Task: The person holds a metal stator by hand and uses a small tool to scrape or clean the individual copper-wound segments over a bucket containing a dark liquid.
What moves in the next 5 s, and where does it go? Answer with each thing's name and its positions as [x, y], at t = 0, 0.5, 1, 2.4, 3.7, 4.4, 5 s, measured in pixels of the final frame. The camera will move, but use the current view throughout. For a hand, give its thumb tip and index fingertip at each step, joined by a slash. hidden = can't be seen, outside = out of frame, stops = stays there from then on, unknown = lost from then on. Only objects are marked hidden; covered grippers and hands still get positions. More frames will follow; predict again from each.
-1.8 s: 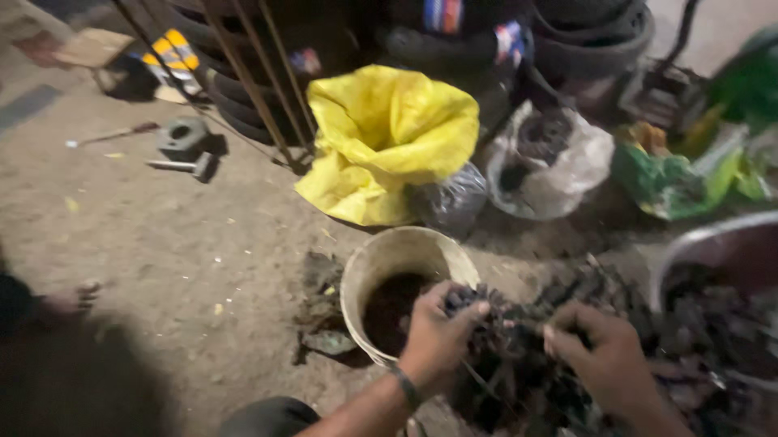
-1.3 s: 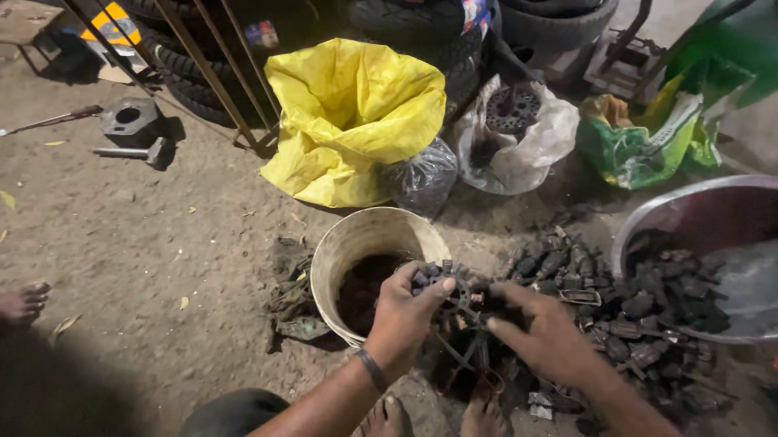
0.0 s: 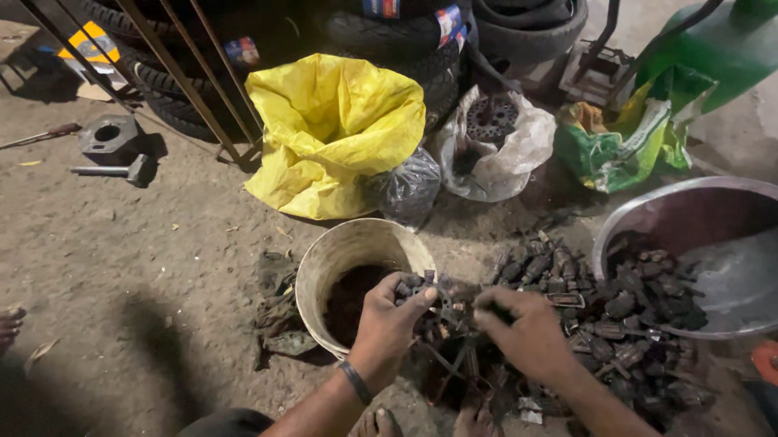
right hand: [478, 313]/[481, 301] [503, 296]/[507, 296] [480, 323]/[477, 295] [488, 305]/[489, 297] [497, 315]/[493, 312] [489, 323]/[485, 299] [494, 299]/[496, 296]

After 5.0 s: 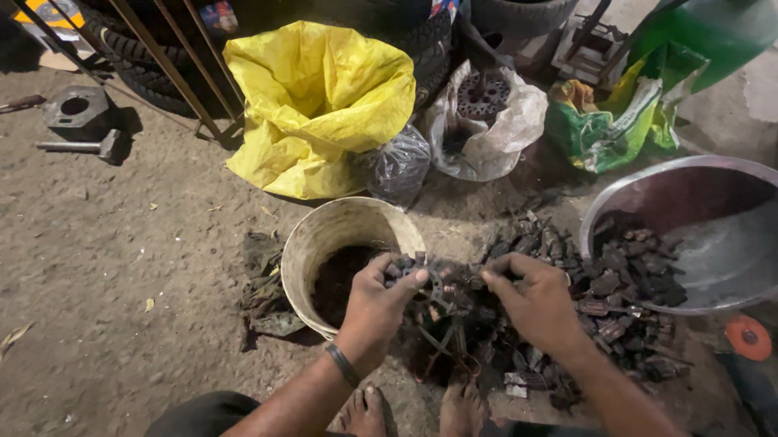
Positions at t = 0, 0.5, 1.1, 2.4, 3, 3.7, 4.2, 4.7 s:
right hand: [484, 278]/[486, 275] [480, 300]/[475, 277] [478, 294]/[477, 284] [480, 297]/[480, 291] [485, 290]/[484, 277] [471, 296]/[472, 290] [472, 317]/[476, 313] [474, 305]/[474, 295]

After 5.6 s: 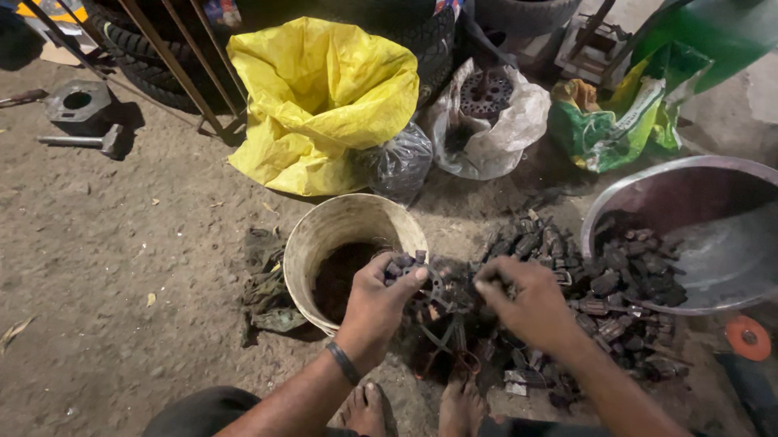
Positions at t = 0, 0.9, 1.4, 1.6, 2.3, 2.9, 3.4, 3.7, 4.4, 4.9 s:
right hand: [481, 289]/[483, 284] [473, 296]/[480, 291] [479, 290]/[481, 286] [478, 299]/[484, 295] [475, 312]/[470, 284] [477, 295]/[479, 295] [479, 289]/[483, 282] [486, 285]/[489, 283] [487, 300]/[484, 288] [477, 290]/[471, 282]

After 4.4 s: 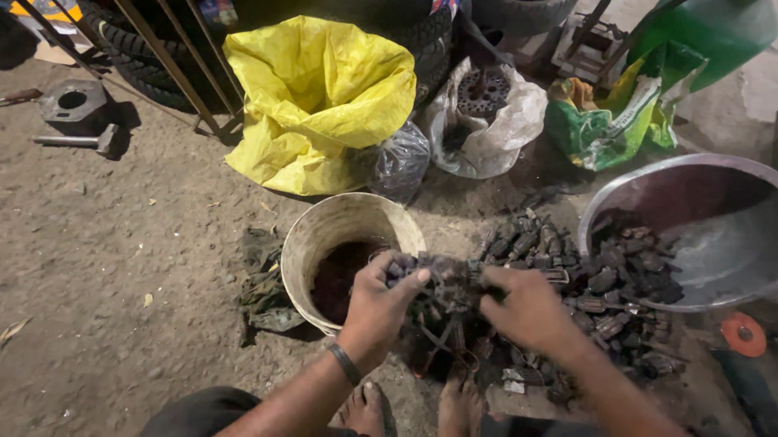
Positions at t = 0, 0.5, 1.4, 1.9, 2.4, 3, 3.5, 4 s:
left hand: [426, 274]/[419, 274] [427, 276]/[424, 272] [436, 282]/[428, 276] [432, 278]/[426, 272] [435, 284]/[426, 278] [429, 274]/[424, 269] [438, 285]/[429, 280] [438, 289]/[433, 282]
right hand: [484, 299]/[482, 287] [474, 289]/[469, 281] [501, 262]/[503, 264] [463, 303]/[459, 272] [483, 273]/[487, 266] [500, 272]/[502, 250] [477, 281]/[480, 271] [501, 261]/[503, 258]

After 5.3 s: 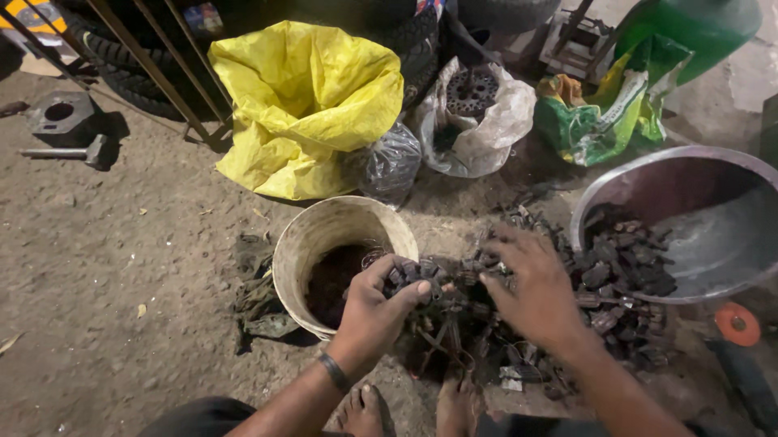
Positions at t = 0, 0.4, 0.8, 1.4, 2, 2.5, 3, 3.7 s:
right hand: [491, 272]/[493, 244] [469, 289]/[467, 279] [494, 280]/[495, 278] [460, 301]/[451, 274] [482, 288]/[482, 284] [479, 287]/[474, 250] [470, 279]/[475, 272] [463, 302]/[454, 273]

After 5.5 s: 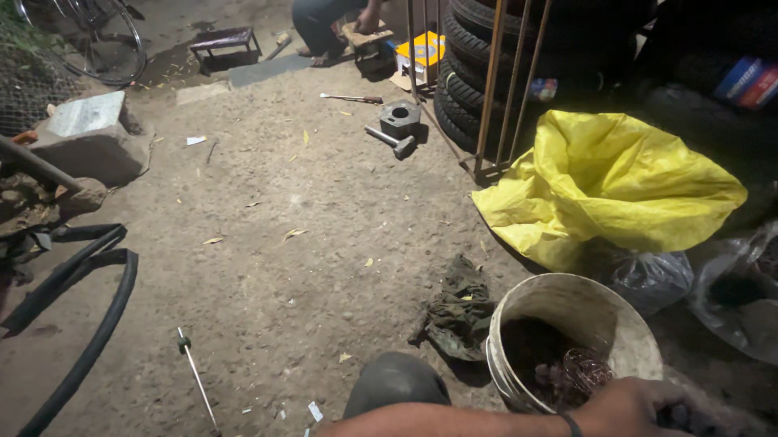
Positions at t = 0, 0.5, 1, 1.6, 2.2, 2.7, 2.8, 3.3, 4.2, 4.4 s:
left hand: outside/[687, 413] outside/[683, 418] [695, 430]/[684, 404] [707, 432]/[697, 422] [699, 431]/[687, 419] outside/[696, 428] [702, 436]/[693, 427] [697, 426]/[682, 415] outside/[694, 425] [704, 434]/[692, 422]

